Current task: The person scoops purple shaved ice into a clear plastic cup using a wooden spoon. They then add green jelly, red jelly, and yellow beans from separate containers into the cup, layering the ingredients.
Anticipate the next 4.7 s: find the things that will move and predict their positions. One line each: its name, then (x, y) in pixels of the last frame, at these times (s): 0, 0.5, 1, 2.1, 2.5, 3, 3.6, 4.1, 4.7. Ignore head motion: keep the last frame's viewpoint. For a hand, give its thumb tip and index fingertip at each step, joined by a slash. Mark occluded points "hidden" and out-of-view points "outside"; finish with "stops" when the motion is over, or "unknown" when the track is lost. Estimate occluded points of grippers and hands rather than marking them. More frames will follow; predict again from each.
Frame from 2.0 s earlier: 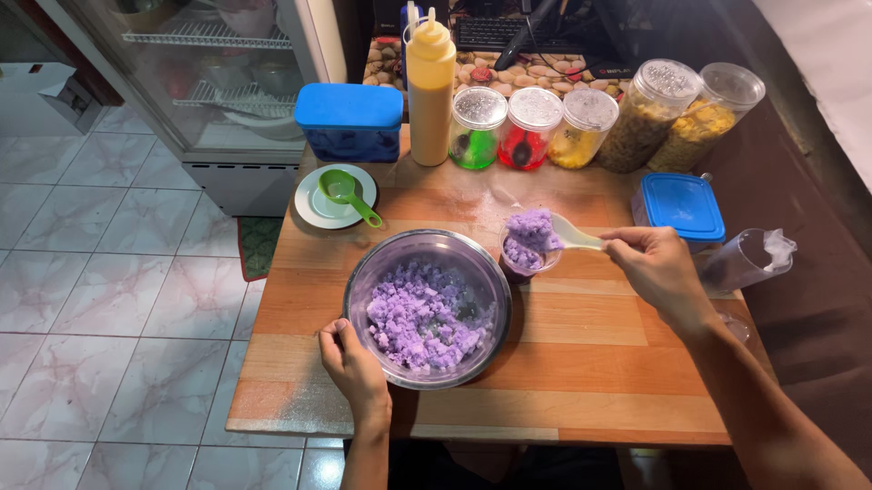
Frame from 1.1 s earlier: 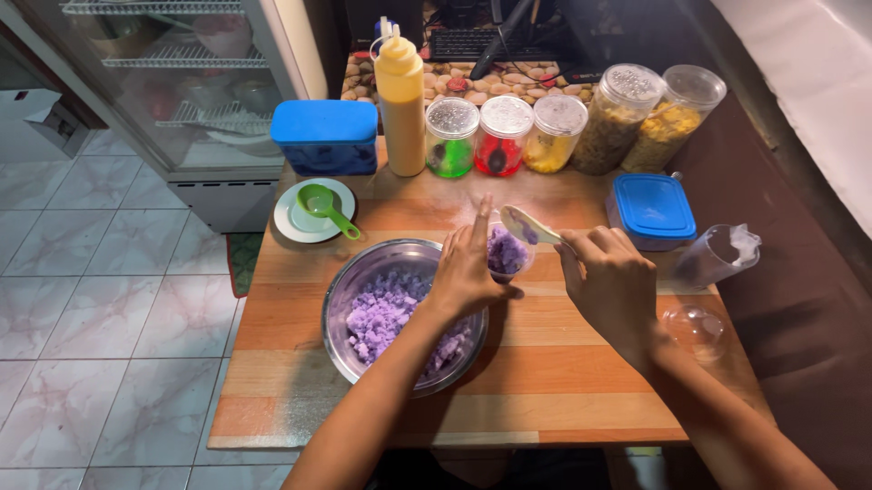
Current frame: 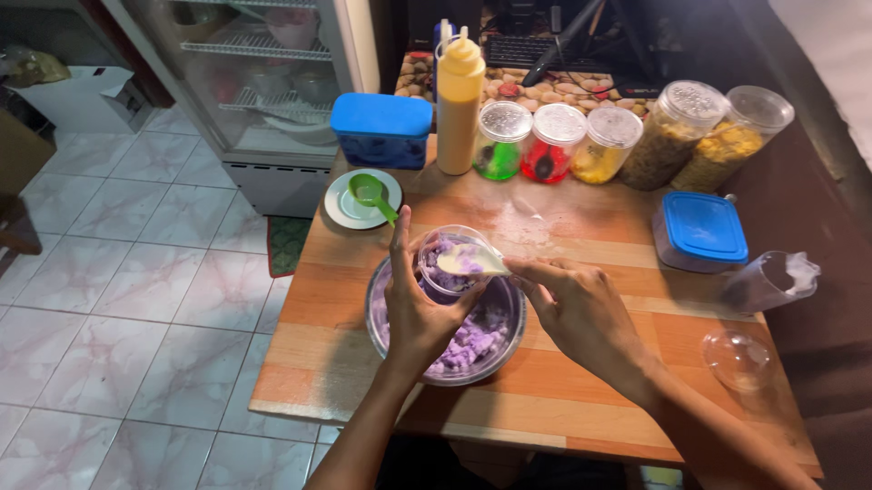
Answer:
cream-colored serving spoon: (488, 263) (473, 265) (502, 269) (460, 306) (506, 263) (471, 255) (466, 270) (469, 264) (483, 266)
clear plastic cup of purple ice: (451, 265) (444, 277) (387, 257) (361, 239) (390, 252) (435, 274) (433, 272) (440, 278) (444, 296)
left hand: (489, 288)/(401, 208) (477, 308)/(398, 218) (417, 279)/(321, 222) (397, 260)/(278, 207) (423, 276)/(320, 208) (461, 301)/(378, 221) (466, 297)/(375, 223) (472, 307)/(382, 225) (458, 335)/(400, 221)
right hand: (520, 282)/(504, 259) (498, 279)/(493, 260) (518, 276)/(516, 265) (474, 312)/(469, 300) (528, 270)/(520, 253) (503, 269)/(485, 252) (488, 282)/(480, 262) (494, 269)/(488, 257) (518, 253)/(504, 241)

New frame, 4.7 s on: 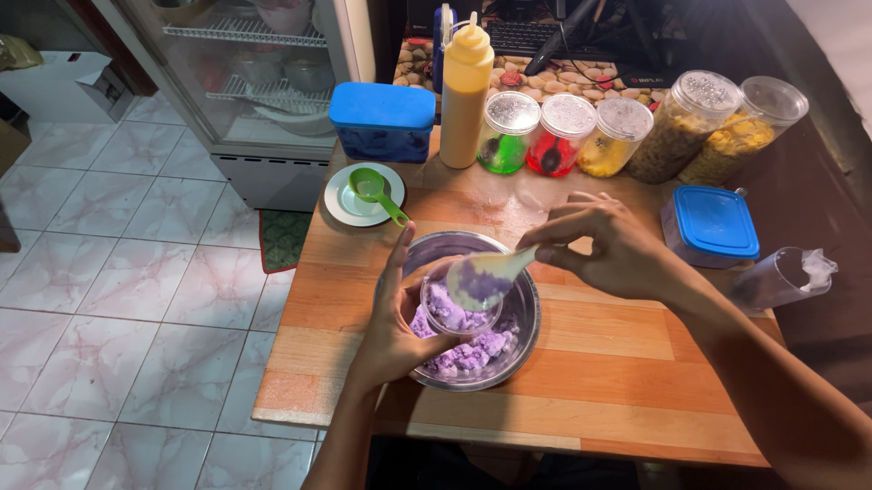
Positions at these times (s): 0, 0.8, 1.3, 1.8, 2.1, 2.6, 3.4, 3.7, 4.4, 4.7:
cream-colored serving spoon: (499, 269) (487, 282) (484, 276) (509, 234) (476, 289) (485, 242) (470, 313) (451, 322) (521, 242) (483, 266)
clear plastic cup of purple ice: (459, 301) (460, 300) (462, 306) (427, 290) (406, 274) (395, 264) (392, 262) (392, 261) (418, 273) (449, 285)
left hand: (475, 343)/(412, 222) (474, 341)/(402, 223) (474, 349)/(409, 229) (449, 325)/(356, 225) (432, 307)/(328, 224) (423, 295)/(313, 214) (420, 292)/(308, 212) (420, 291)/(307, 211) (445, 306)/(344, 217) (473, 317)/(380, 223)
right hand: (536, 256)/(520, 243) (518, 281)/(505, 269) (526, 282)/(500, 265) (543, 252)/(537, 233) (519, 307)/(493, 289) (527, 279)/(512, 252) (502, 294)/(484, 295) (476, 305)/(461, 308) (554, 257)/(549, 239) (525, 284)/(508, 260)

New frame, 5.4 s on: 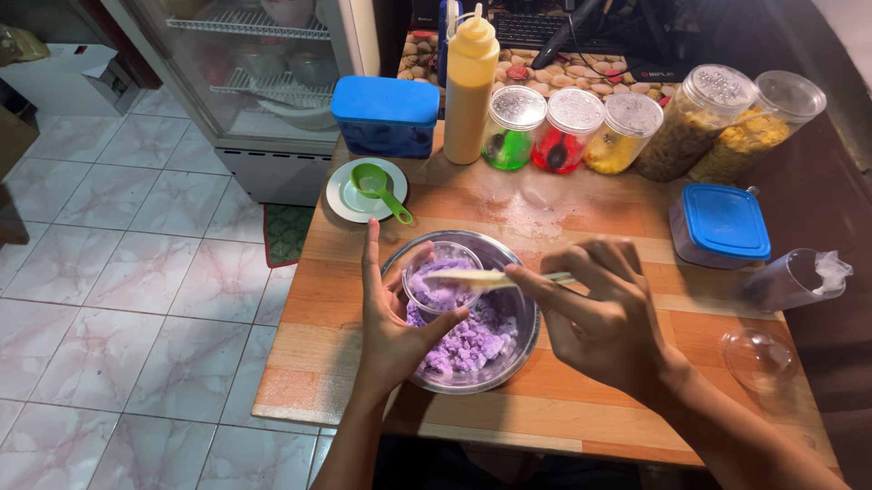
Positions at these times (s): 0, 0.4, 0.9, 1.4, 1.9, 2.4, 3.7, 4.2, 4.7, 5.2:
cream-colored serving spoon: (488, 278) (476, 270) (504, 256) (462, 317) (456, 308) (520, 245) (491, 252) (495, 252) (487, 273) (509, 268)
clear plastic cup of purple ice: (441, 280) (444, 289) (418, 276) (395, 263) (388, 252) (413, 265) (452, 279) (449, 281) (452, 281) (466, 306)
left hand: (464, 314)/(371, 222) (470, 322)/(372, 227) (443, 309)/(344, 222) (427, 289)/(316, 230) (418, 279)/(298, 218) (443, 290)/(337, 213) (486, 312)/(379, 225) (481, 311)/(376, 226) (487, 311)/(380, 228) (483, 342)/(393, 226)
right hand: (540, 297)/(510, 269) (528, 292)/(499, 262) (531, 262)/(526, 246) (484, 316)/(476, 304) (477, 310)/(468, 302) (555, 258)/(548, 237) (534, 284)/(512, 254) (539, 277)/(525, 246) (539, 294)/(523, 270) (549, 270)/(535, 252)

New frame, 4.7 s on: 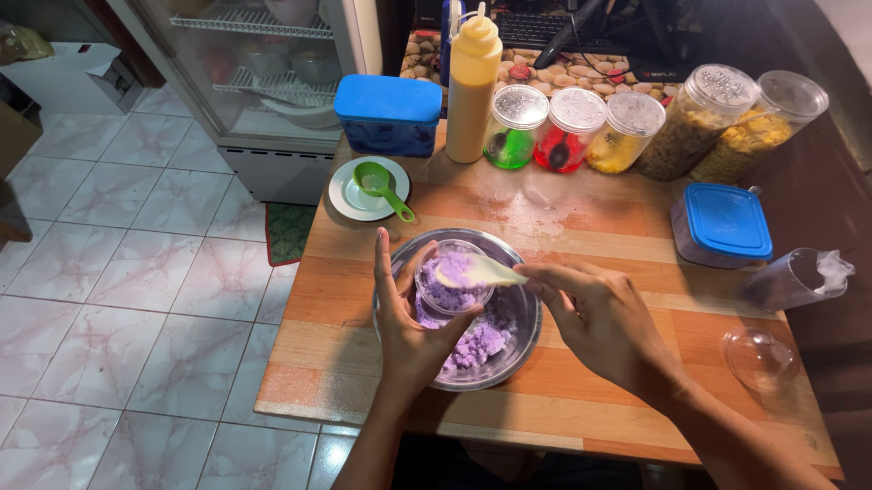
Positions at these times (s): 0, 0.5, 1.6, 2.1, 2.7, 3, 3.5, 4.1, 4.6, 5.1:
cream-colored serving spoon: (488, 272) (510, 268) (488, 300) (491, 251) (486, 275) (477, 286) (497, 279) (493, 283) (494, 261) (475, 263)
clear plastic cup of purple ice: (452, 280) (466, 306) (464, 325) (445, 276) (445, 283) (456, 297) (460, 314) (462, 317) (456, 289) (450, 271)
left hand: (488, 310)/(381, 228) (483, 342)/(394, 225) (447, 368)/(442, 222) (480, 304)/(371, 218) (471, 318)/(367, 228) (468, 338)/(383, 217) (463, 360)/(397, 219) (459, 361)/(404, 218) (474, 327)/(379, 215) (483, 289)/(381, 245)
right hand: (540, 294)/(524, 270) (550, 270)/(536, 252) (517, 277)/(498, 268) (541, 267)/(528, 248) (543, 290)/(511, 272) (521, 299)/(498, 275) (539, 285)/(518, 263) (540, 278)/(517, 263) (544, 268)/(523, 249) (514, 286)/(503, 271)

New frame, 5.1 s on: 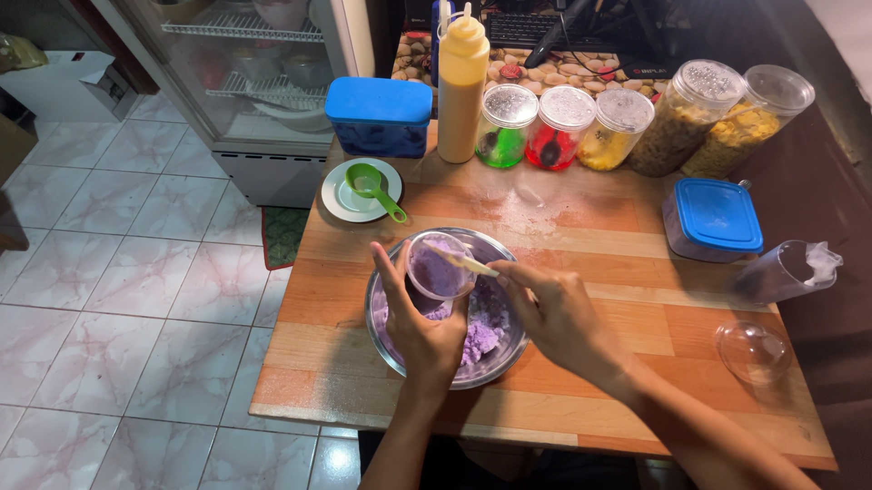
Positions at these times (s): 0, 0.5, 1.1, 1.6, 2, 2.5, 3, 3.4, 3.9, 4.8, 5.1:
cream-colored serving spoon: (466, 261) (476, 266) (671, 228) (714, 233) (663, 244) (467, 285) (436, 317) (321, 305) stops
clear plastic cup of purple ice: (440, 269) (449, 269) (554, 266) (585, 246) (578, 250) stops
steel bowl of purple shaved ice: (448, 309) (448, 309) (448, 309) (448, 309) (448, 309) (448, 309) (449, 309) (438, 308) (342, 285) (330, 285) (330, 285)
left hand: (474, 287)/(371, 245) (487, 288)/(375, 238) (566, 290)/(491, 184) (585, 267)/(577, 166) (545, 261)/(543, 177) (368, 278)/(356, 251) (370, 315)/(366, 297) (362, 314)/(361, 294) (263, 290)/(262, 272) (526, 280)/(500, 220) (565, 284)/(558, 237)
right hand: (505, 283)/(494, 269) (521, 297)/(502, 269) (696, 256)/(692, 222) (729, 263)/(734, 229) (674, 271)/(684, 237) (485, 295)/(477, 274) (430, 351)/(448, 356) (466, 304)/(468, 282) (494, 295)/(493, 269) (607, 262)/(605, 231) (580, 278)/(577, 242)

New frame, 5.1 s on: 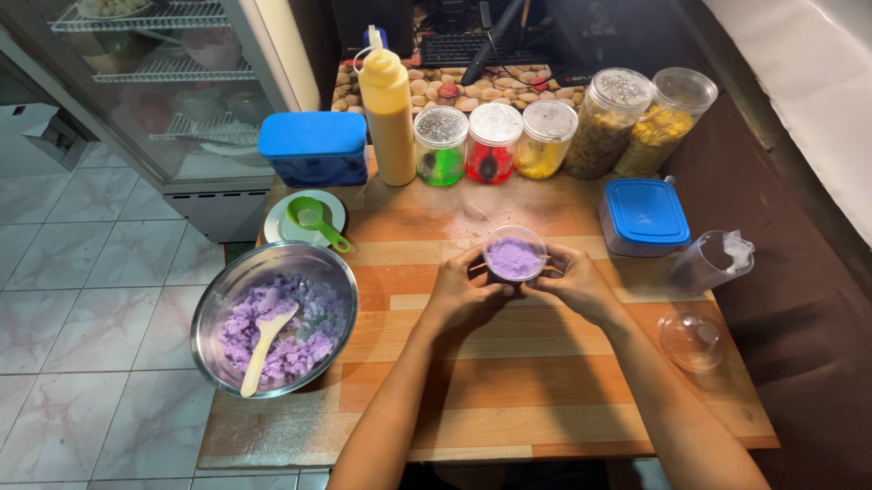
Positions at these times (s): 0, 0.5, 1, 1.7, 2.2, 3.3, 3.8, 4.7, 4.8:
clear plastic cup of purple ice: (514, 260) (488, 270) stops
clear jar of green jelly: (440, 155) (440, 155) (440, 155) (440, 177) (417, 265) (412, 318) (427, 328) (415, 318) (414, 318)
clear round jar lid: (440, 127) (440, 127) (440, 127) (438, 149) (411, 241) (413, 311) (428, 323) (562, 258) (558, 262)
left hand: (511, 290)/(501, 245) (484, 304)/(467, 249) (453, 310)/(431, 254) (447, 301)/(423, 250) (461, 290)/(379, 237) (450, 348)/(411, 287) (458, 363)/(425, 292) (450, 350)/(400, 287) (450, 351)/(400, 287)
right hand: (527, 282)/(521, 248) (518, 277)/(508, 248) (455, 171)/(458, 108) (436, 186)/(439, 115) (413, 284)/(414, 207) (412, 350)/(381, 285) (449, 367)/(383, 304) (549, 282)/(586, 253) (547, 288)/(583, 249)

